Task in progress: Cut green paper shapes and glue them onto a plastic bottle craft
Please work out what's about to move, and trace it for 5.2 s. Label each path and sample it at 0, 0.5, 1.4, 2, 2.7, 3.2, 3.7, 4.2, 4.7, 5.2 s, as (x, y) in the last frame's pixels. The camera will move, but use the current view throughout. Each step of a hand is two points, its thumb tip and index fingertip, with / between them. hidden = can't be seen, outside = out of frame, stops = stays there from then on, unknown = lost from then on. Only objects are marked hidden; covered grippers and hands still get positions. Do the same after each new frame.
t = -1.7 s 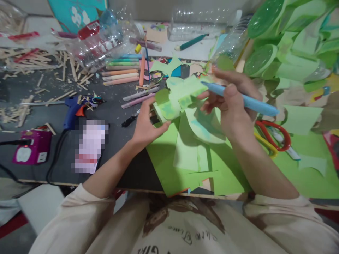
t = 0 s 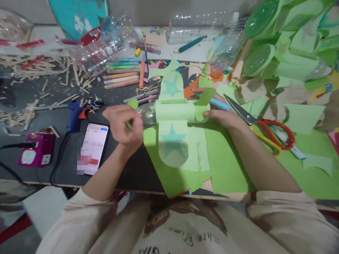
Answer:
plastic bottle airplane with green paper wings: (174, 112) (167, 117) (169, 117) (169, 116) (169, 116) (169, 116) (169, 116) (166, 113) stops
light blue marker: (216, 103) (207, 107) (269, 97) (224, 122) (225, 124) (231, 123) (257, 118) (228, 119) (230, 119) (219, 129)
left hand: (136, 118)/(138, 118) (169, 126)/(176, 119) (166, 123)/(174, 118) (165, 123)/(176, 119) (166, 123)/(177, 118) (165, 124)/(177, 118) (165, 123)/(176, 119) (162, 119)/(174, 115) stops
right hand: (201, 115)/(194, 98) (190, 111)/(187, 101) (262, 78)/(229, 95) (195, 120)/(198, 122) (197, 120)/(203, 127) (203, 118)/(211, 126) (221, 104)/(222, 119) (199, 115)/(205, 119) (201, 115)/(207, 120) (200, 121)/(201, 125)

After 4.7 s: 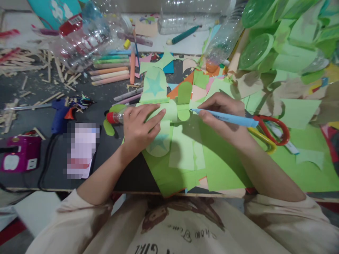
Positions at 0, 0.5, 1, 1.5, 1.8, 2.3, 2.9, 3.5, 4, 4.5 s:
light blue marker: (225, 117) (213, 128) (208, 133) (202, 137) (220, 127) (210, 119) (209, 126) (212, 119) (214, 122) (216, 126)
right hand: (194, 114)/(201, 118) (194, 120)/(195, 124) (192, 121)/(191, 127) (185, 124)/(184, 129) (195, 118)/(194, 121) (188, 113)/(190, 114) (188, 120)/(187, 125) (190, 113)/(192, 114) (188, 117)/(195, 119) (192, 121)/(199, 126)

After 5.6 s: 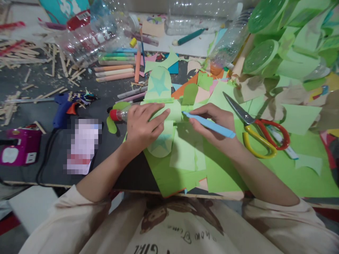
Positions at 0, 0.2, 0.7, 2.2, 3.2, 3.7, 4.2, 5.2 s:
light blue marker: (210, 125) (212, 127) (217, 128) (218, 119) (221, 119) (213, 122) (214, 122) (218, 121)
right hand: (189, 121)/(190, 121) (190, 121)/(191, 124) (195, 122)/(201, 128) (193, 115)/(196, 117) (194, 116)/(199, 119) (191, 119)/(192, 120) (193, 119)/(192, 121) (194, 118)/(197, 123)

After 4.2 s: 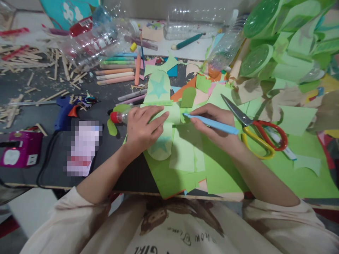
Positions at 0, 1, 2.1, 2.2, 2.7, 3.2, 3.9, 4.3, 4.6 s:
light blue marker: (212, 123) (216, 123) (212, 127) (213, 127) (225, 121) (221, 121) (226, 120) (224, 120) (227, 121)
right hand: (191, 121)/(191, 123) (193, 120)/(195, 125) (191, 124)/(192, 128) (190, 123)/(190, 127) (197, 116)/(204, 123) stops

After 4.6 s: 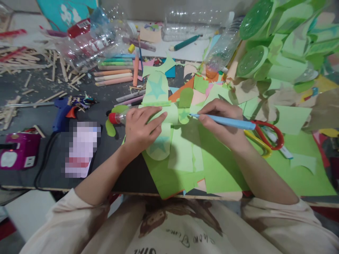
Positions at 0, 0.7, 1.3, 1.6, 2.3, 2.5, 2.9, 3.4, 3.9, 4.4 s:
plastic bottle airplane with green paper wings: (159, 114) (159, 113) (159, 114) (160, 114) (159, 113) (159, 114) (159, 114) (159, 114) (159, 114) (166, 117)
light blue marker: (224, 121) (217, 124) (217, 123) (218, 123) (221, 123) (211, 123) (207, 123) (237, 117) (211, 108) (213, 107)
left hand: (157, 120)/(166, 116) (157, 120)/(167, 116) (156, 120)/(168, 116) (157, 120)/(167, 116) (157, 120)/(166, 115) (156, 120)/(166, 116) (157, 120)/(166, 116) (157, 120)/(167, 115) (157, 121)/(167, 116) (165, 131)/(177, 123)
right hand: (194, 117)/(200, 123) (192, 121)/(198, 128) (191, 120)/(198, 126) (191, 120)/(198, 126) (192, 122)/(201, 127) (190, 120)/(191, 121) (187, 122)/(185, 120) (218, 95)/(205, 92) (194, 109)/(198, 98) (196, 105)/(202, 98)

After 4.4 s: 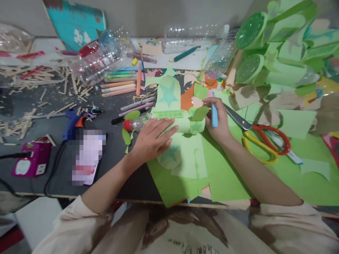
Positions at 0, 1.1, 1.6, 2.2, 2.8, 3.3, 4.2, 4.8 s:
plastic bottle airplane with green paper wings: (168, 123) (190, 89) (189, 106) stops
light blue marker: (214, 113) (233, 103) (227, 116) (256, 138) (200, 137) (203, 137) (198, 142) (198, 147)
left hand: (167, 137)/(179, 129) (152, 126)/(160, 117) (135, 115)/(135, 115) (141, 121)/(139, 123) (175, 137)/(176, 131) (156, 124)/(150, 129) (181, 141)/(179, 141) (179, 143)/(179, 146)
right hand: (197, 111)/(203, 104) (211, 115)/(221, 93) (209, 125)/(217, 104) (245, 126)/(220, 126) (196, 137)/(191, 135) (198, 134)/(195, 135) (196, 143)/(190, 139) (193, 148)/(185, 146)

